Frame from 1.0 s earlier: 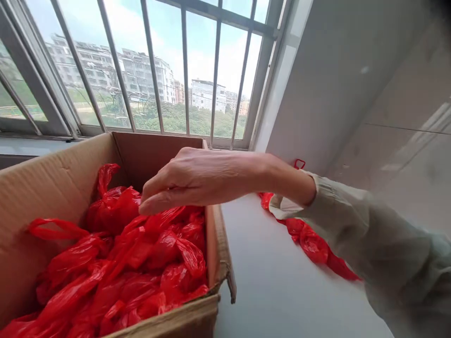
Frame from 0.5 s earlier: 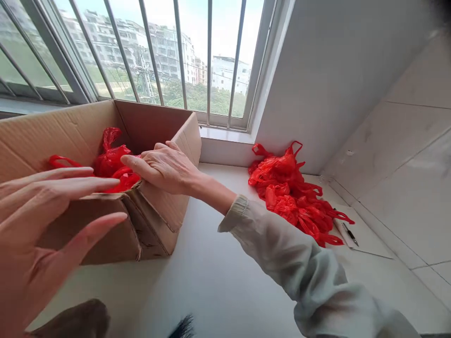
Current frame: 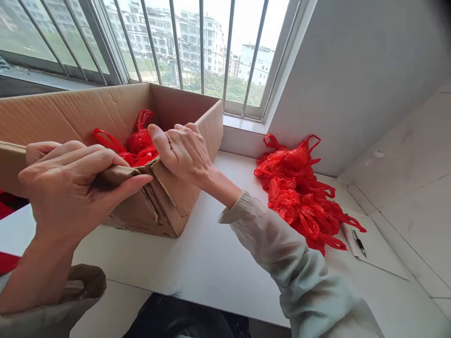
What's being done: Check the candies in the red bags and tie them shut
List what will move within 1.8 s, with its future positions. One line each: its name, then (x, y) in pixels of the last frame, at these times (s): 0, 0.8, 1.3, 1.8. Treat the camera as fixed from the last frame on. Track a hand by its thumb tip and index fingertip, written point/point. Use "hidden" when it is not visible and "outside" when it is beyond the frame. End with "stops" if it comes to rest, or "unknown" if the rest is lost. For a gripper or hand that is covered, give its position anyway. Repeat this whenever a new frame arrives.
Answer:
open cardboard box: (134, 160) (94, 173) (53, 154) (100, 132)
left hand: (137, 175)/(117, 178) (148, 206)/(124, 190) outside outside
right hand: (140, 136)/(163, 159) (152, 137)/(174, 168) (137, 148)/(160, 180) (136, 167)/(136, 182)

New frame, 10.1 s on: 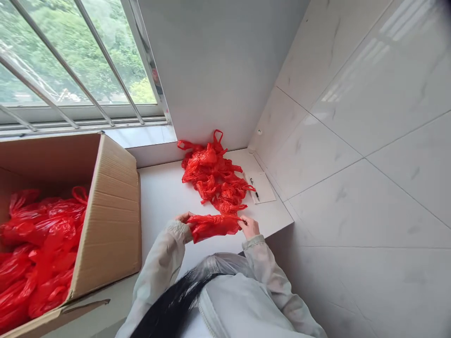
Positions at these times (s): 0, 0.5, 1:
right hand: (237, 221)/(237, 226) (222, 220)/(223, 220) (211, 223)/(213, 225)

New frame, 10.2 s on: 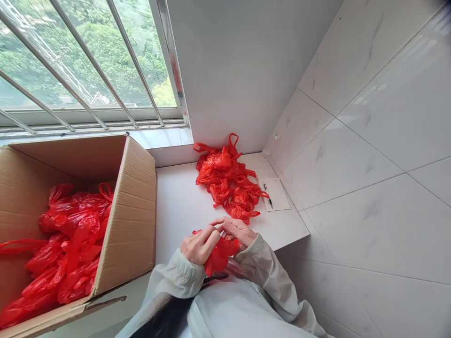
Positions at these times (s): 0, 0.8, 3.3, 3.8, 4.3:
red plastic candy bag: (220, 253) (234, 223) (216, 247) (212, 247) (215, 253)
left hand: (211, 234)/(214, 246) (166, 245)/(163, 259) unknown
right hand: (219, 226)/(206, 228) (266, 204)/(262, 209) (217, 226)/(214, 225) (217, 252)/(220, 255) (214, 252)/(208, 235)

